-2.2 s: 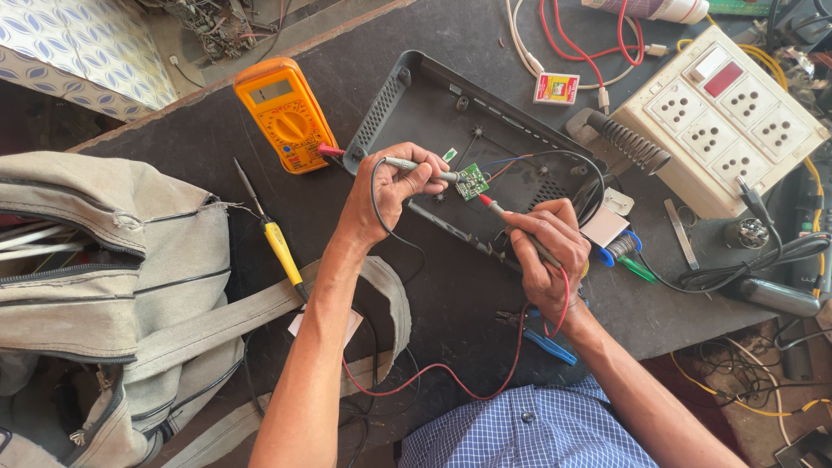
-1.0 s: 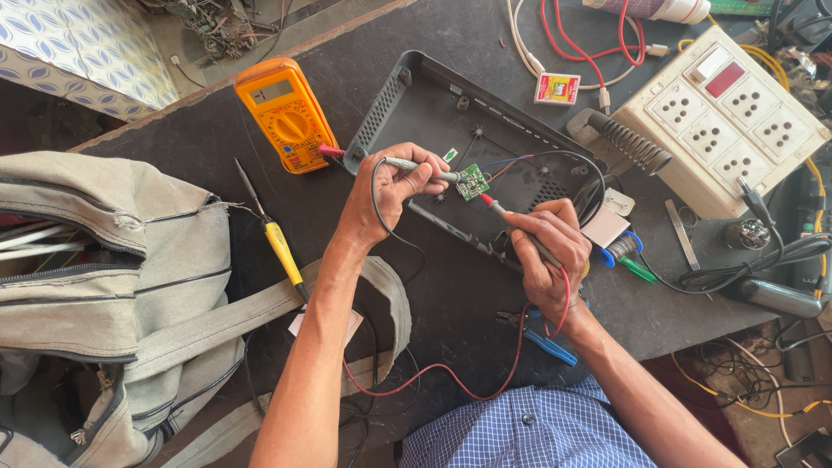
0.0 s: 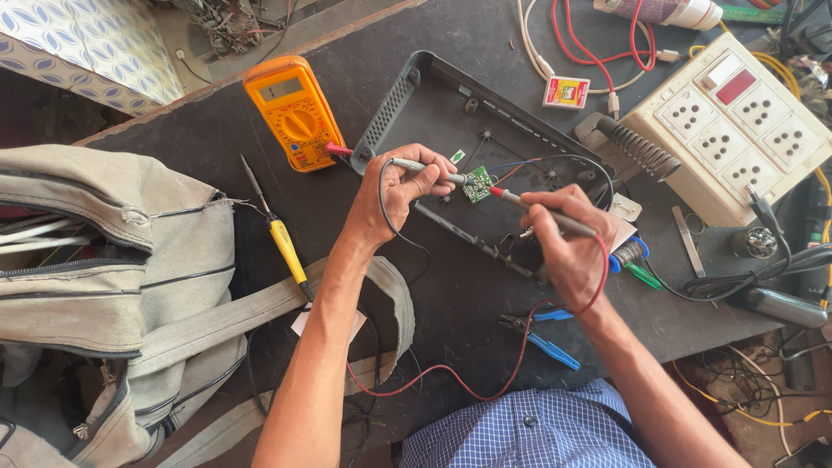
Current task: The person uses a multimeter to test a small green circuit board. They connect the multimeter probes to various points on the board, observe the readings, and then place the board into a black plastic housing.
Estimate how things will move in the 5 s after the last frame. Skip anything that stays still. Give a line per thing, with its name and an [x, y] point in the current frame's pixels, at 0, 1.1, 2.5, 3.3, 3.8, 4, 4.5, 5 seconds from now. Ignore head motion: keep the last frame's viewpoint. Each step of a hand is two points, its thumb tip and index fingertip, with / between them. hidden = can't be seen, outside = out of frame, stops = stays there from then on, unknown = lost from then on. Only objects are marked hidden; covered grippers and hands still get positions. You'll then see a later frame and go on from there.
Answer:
red-tipped multimeter probe: [542, 211] [540, 196] [535, 201] [534, 207] [533, 210] [531, 209] [530, 209] [530, 197]
grey multimeter probe with black lead: [428, 169] hidden [415, 193] [433, 223] [448, 232] [449, 236] [456, 241] [459, 241]
right hand: [538, 211]/[526, 199] [535, 195]/[520, 185] [531, 201]/[516, 186] [530, 204]/[516, 191] [529, 209]/[514, 196] [529, 208]/[514, 195] [528, 209]/[513, 195] [526, 194]/[512, 183]

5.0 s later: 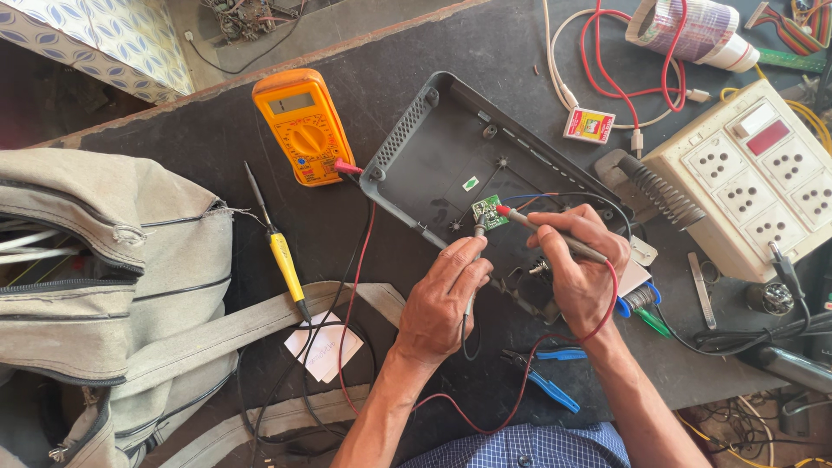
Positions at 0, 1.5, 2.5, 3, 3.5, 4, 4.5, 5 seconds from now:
red-tipped multimeter probe: [550, 234] [544, 215] [548, 221] [548, 227] [545, 234] [543, 235] [545, 239] [538, 245]
right hand: [547, 230]/[533, 217] [542, 213]/[525, 202] [544, 217]/[529, 206] [544, 224]/[531, 213] [542, 234]/[527, 218] [540, 234]/[525, 219] [540, 237]/[528, 221] [531, 245]/[522, 227]

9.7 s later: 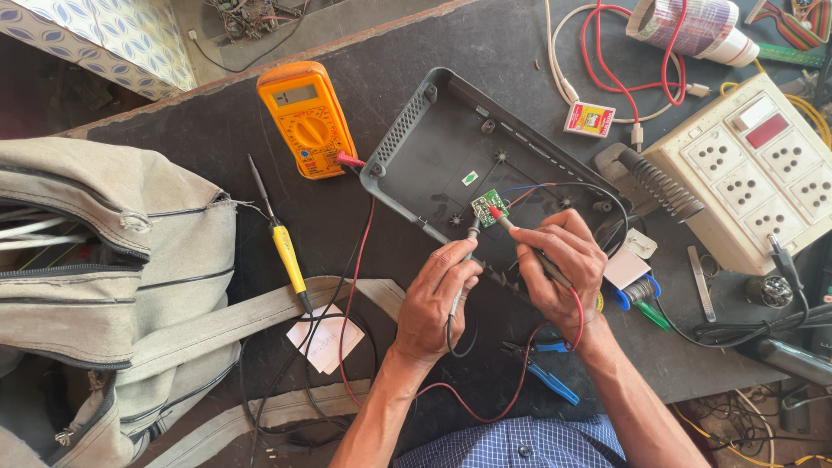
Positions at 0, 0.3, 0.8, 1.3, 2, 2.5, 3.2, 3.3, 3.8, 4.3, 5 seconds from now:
red-tipped multimeter probe: [530, 247] [533, 244] [543, 260] [541, 259] [540, 258] [540, 258] [539, 258] [539, 258] [539, 258] stops
grey multimeter probe with black lead: [463, 270] [462, 270] [462, 271] [462, 271] [461, 277] [461, 278] [450, 267] stops
right hand: [523, 247]/[515, 228] [528, 246]/[521, 228] [538, 261]/[529, 243] [538, 262]/[528, 244] [536, 261]/[526, 243] [536, 262]/[526, 244] [536, 261]/[526, 245] stops

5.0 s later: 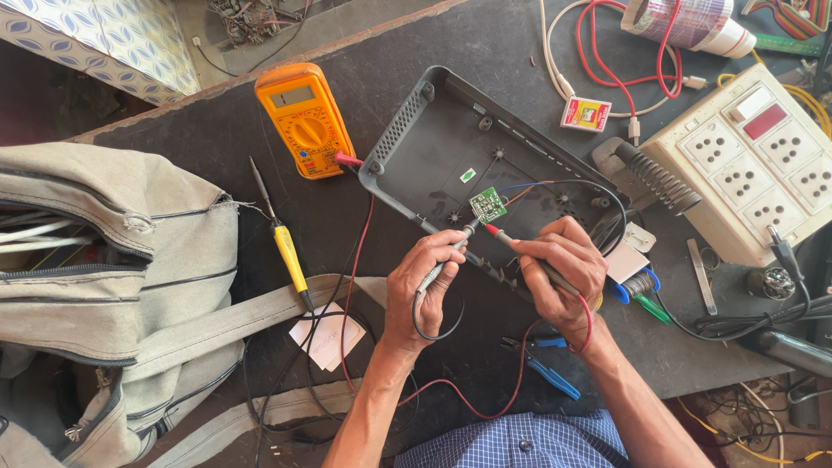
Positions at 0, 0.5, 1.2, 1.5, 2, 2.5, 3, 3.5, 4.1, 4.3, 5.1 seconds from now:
small green circuit board: [487, 205] [487, 205] [487, 205] [487, 205] [487, 205] [498, 206] [524, 421] [588, 420] [589, 445] [599, 449] [623, 401]
red-tipped multimeter probe: [533, 260] [532, 260] [534, 259] [528, 264] [492, 374] stops
grey multimeter probe with black lead: [445, 260] [442, 259] [441, 254] [446, 265] [410, 338] [443, 342] stops
left hand: [458, 259]/[462, 257] [456, 258]/[460, 256] [453, 254]/[458, 253] [455, 265]/[459, 260] [396, 363]/[415, 307] [365, 363]/[382, 319] [501, 439]/[461, 375] [567, 431]/[537, 405] [559, 430]/[537, 414] [558, 438]/[545, 427] [595, 441]/[591, 409]
right hand: [526, 257]/[517, 243] [527, 258]/[518, 242] [531, 259]/[521, 243] [521, 270]/[510, 253] [507, 230]/[486, 171] [510, 222]/[496, 153] [572, 447]/[532, 294] [624, 398]/[523, 351] [633, 462]/[532, 373] [642, 434]/[529, 387] [638, 340]/[573, 345]

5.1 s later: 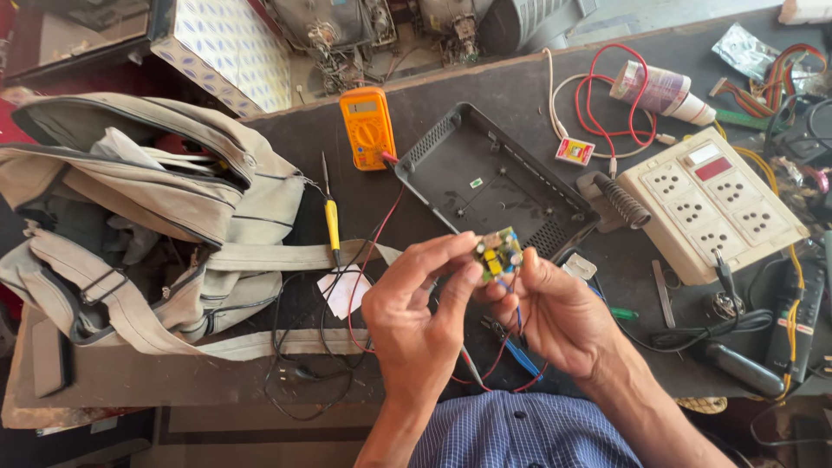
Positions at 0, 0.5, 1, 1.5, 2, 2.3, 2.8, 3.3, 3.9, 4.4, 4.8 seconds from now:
small green circuit board: [498, 255] [498, 243] [496, 245] [490, 251] [483, 252] [482, 251] [480, 255] [482, 257] [482, 259] [495, 283] [493, 295]
left hand: [474, 266]/[468, 235] [481, 259]/[472, 227] [475, 259]/[471, 230] [479, 271]/[465, 239] [468, 267]/[460, 237] [465, 266]/[458, 238] [465, 270]/[457, 246] [470, 276]/[456, 245] [471, 278]/[452, 246] [479, 292]/[462, 265] [475, 299]/[466, 282]
right hand: [533, 254]/[495, 258] [538, 243]/[500, 251] [529, 249]/[493, 258] [520, 258]/[490, 265] [516, 259]/[487, 266] [518, 257]/[487, 266] [514, 259]/[481, 269] [515, 260]/[484, 272] [514, 258]/[469, 254] [520, 289]/[479, 234] [520, 307]/[495, 228]

